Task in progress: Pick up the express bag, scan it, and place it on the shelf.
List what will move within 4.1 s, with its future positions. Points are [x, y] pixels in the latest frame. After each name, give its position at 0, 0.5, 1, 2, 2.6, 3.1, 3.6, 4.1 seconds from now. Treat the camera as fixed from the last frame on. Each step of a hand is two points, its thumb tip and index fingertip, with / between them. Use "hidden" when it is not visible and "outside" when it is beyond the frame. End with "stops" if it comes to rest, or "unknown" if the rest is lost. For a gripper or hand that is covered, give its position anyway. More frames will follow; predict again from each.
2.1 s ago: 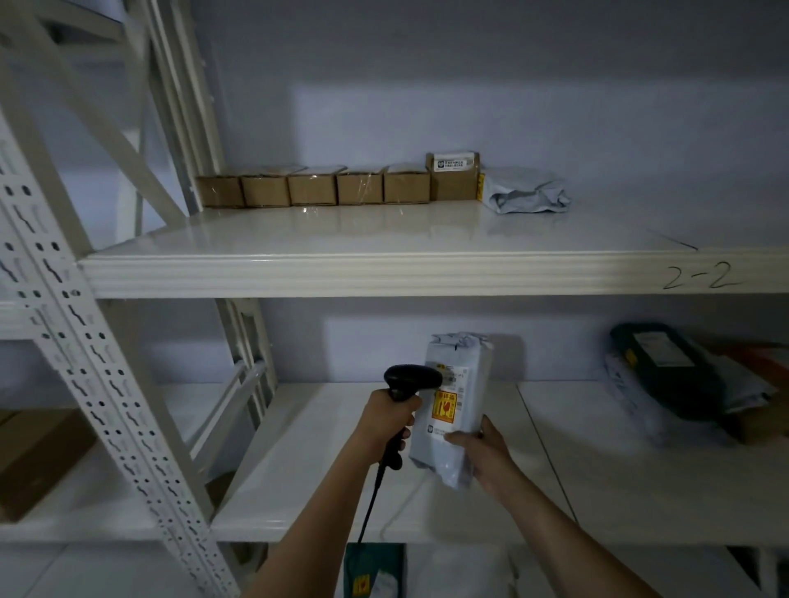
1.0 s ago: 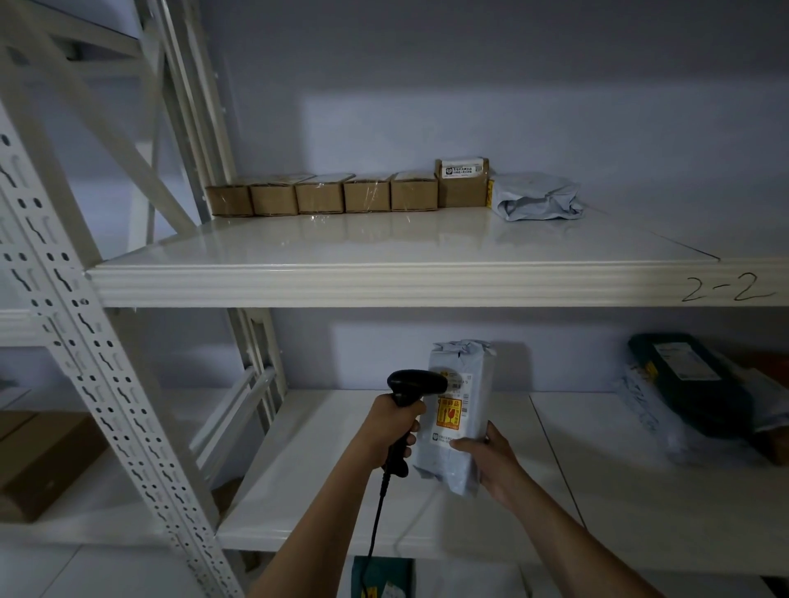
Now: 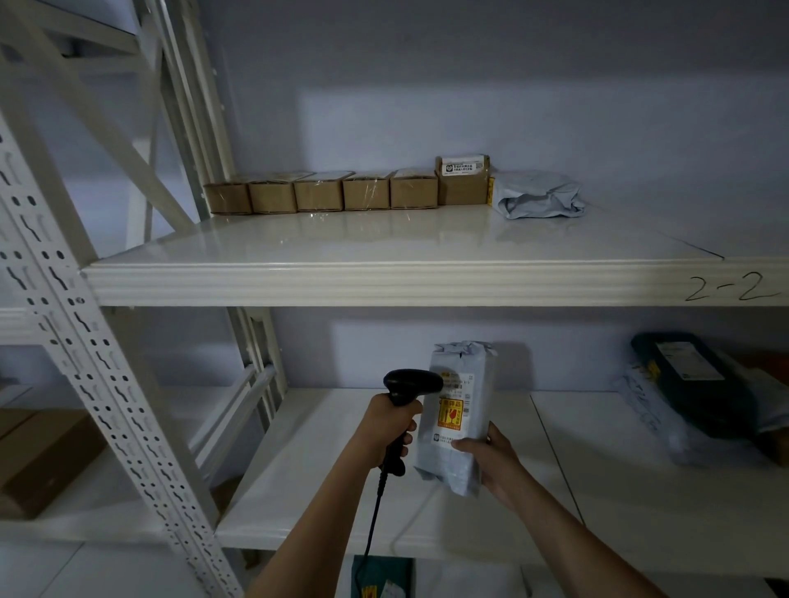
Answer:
black barcode scanner: [401, 402] [398, 402] [379, 444] [385, 459] [384, 480] stops
gray express bag with yellow sticker: [456, 417] [456, 418] [454, 424] [487, 427] [563, 412] [770, 518] outside outside
left hand: [417, 410]/[421, 413] [413, 410]/[417, 413] [389, 453]/[388, 453] [393, 459]/[387, 460] [525, 405]/[539, 405] [692, 497]/[719, 495] outside outside
right hand: [449, 447]/[459, 424] [449, 450]/[459, 426] [448, 445]/[459, 430] [501, 422]/[506, 410] [592, 381]/[567, 392] outside/[764, 462] outside outside

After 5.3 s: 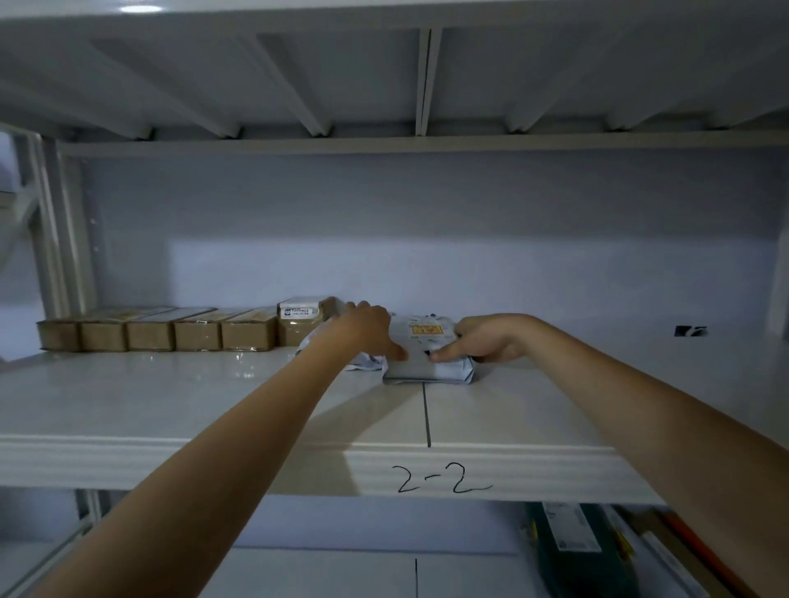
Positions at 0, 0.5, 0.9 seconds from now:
left hand: [407, 353]/[384, 328] [400, 345]/[374, 343] [419, 330]/[399, 314]
right hand: [432, 356]/[432, 346] [421, 348]/[428, 332] [432, 350]/[444, 328]

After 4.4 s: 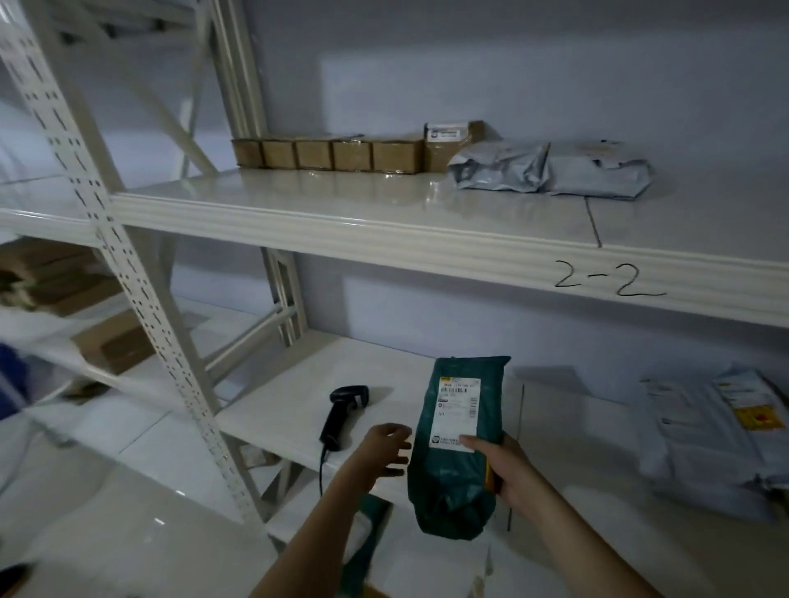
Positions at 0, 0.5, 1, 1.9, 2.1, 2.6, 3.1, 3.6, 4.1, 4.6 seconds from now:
black barcode scanner: [339, 413] [338, 411] [340, 414] [301, 361] [297, 351] [298, 345] [301, 376] [315, 408] [323, 411] [324, 405]
green express bag: [457, 444] [412, 409] [393, 389] [343, 390] [338, 383] [338, 380] [352, 392] [371, 425] [384, 403] [386, 383]
left hand: [410, 428]/[413, 436] [340, 416]/[324, 416] [348, 409]/[342, 414] [300, 363]/[304, 369] [294, 354]/[295, 359] [292, 352]/[293, 355] [296, 384]/[297, 381] [313, 411]/[308, 417] [315, 409]/[311, 414] [365, 351]/[364, 338]
right hand: [452, 441]/[461, 427] [403, 404]/[419, 396] [386, 386]/[400, 379] [330, 394]/[357, 391] [326, 388]/[352, 383] [327, 385]/[354, 380] [341, 393]/[369, 390] [370, 418]/[386, 420] [387, 393]/[397, 395] [408, 344]/[424, 350]

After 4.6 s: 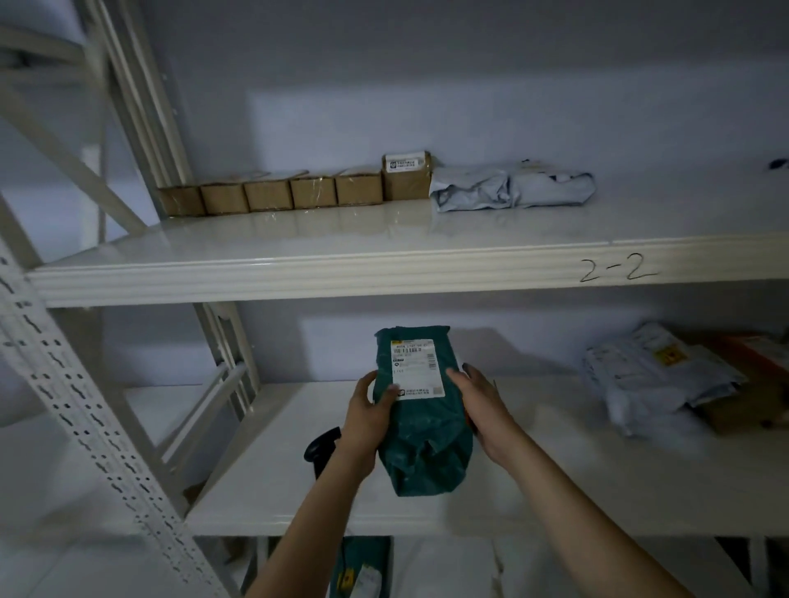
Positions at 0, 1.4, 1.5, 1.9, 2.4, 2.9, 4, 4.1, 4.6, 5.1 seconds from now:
green express bag: [422, 409] outside outside [708, 179] [639, 191] [613, 186] [601, 181] [603, 180] [628, 174] [628, 177]
left hand: [397, 383]/[385, 371] outside outside [692, 140]/[677, 152] [656, 176]/[590, 164] [621, 175]/[578, 161] [601, 197]/[566, 161] [606, 196]/[568, 161] [623, 152]/[600, 128] outside
right hand: [441, 365]/[444, 367] outside outside [753, 122]/[716, 141] [673, 178]/[628, 174] [631, 190]/[607, 172] [615, 190]/[601, 166] [616, 190]/[600, 165] [660, 145]/[661, 149] outside

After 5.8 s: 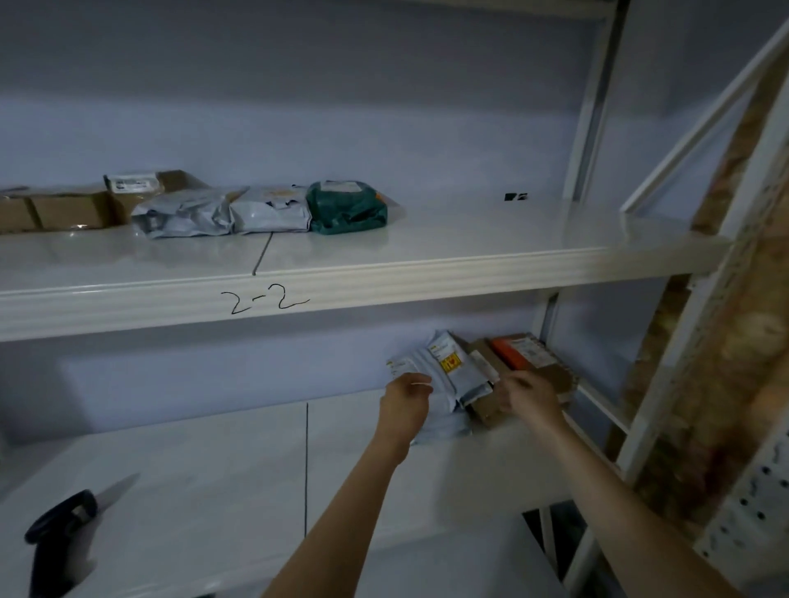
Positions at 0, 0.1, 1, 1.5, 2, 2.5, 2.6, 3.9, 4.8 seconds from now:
black barcode scanner: [53, 540] [53, 540] [53, 540] [53, 540] [53, 540] [53, 540] [53, 540] [30, 538] [4, 495]
gray express bag with white label: [422, 382] [422, 382] [420, 399] [406, 407] [369, 424] [257, 471] [234, 481] [144, 490] [125, 502]
left hand: [423, 393]/[437, 387] [427, 400]/[440, 390] [404, 386]/[400, 397] [401, 385]/[388, 394] [371, 417]/[354, 412] [218, 460]/[218, 466] [162, 483]/[165, 492] [6, 545]/[24, 525] outside
right hand: [503, 385]/[493, 385] [504, 388]/[496, 390] [438, 379]/[437, 381] [414, 374]/[417, 385] [377, 394]/[383, 390] [247, 447]/[269, 422] [221, 459]/[249, 430] [121, 472]/[155, 443] [67, 509]/[140, 453]

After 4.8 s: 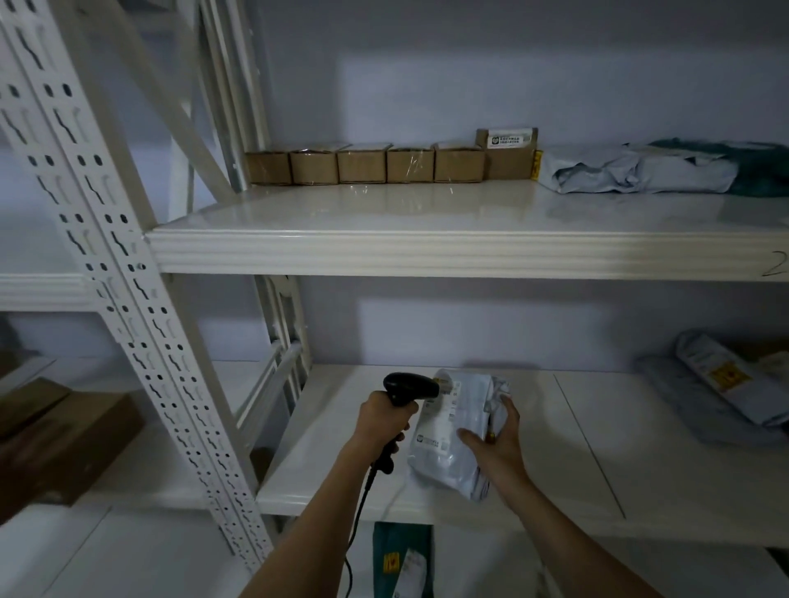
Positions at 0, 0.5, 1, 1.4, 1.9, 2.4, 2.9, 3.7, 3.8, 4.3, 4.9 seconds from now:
black barcode scanner: [398, 406] [400, 402] [394, 399] [380, 432] [398, 445] [396, 442] [396, 442] [396, 442] [396, 442] hidden hidden
gray express bag with white label: [459, 433] [459, 428] [454, 422] [463, 427] [489, 436] [507, 401] [595, 393] outside outside outside outside
left hand: [410, 407]/[409, 415] [413, 403]/[412, 412] [406, 398]/[406, 405] [394, 437]/[389, 441] [397, 447]/[393, 461] [482, 375]/[486, 376] [564, 363]/[578, 359] outside outside outside outside
right hand: [458, 430]/[498, 394] [460, 425]/[496, 390] [458, 420]/[491, 385] [472, 422]/[505, 398] [510, 425]/[525, 422] [527, 382]/[523, 378] [629, 359]/[623, 336] outside outside outside outside

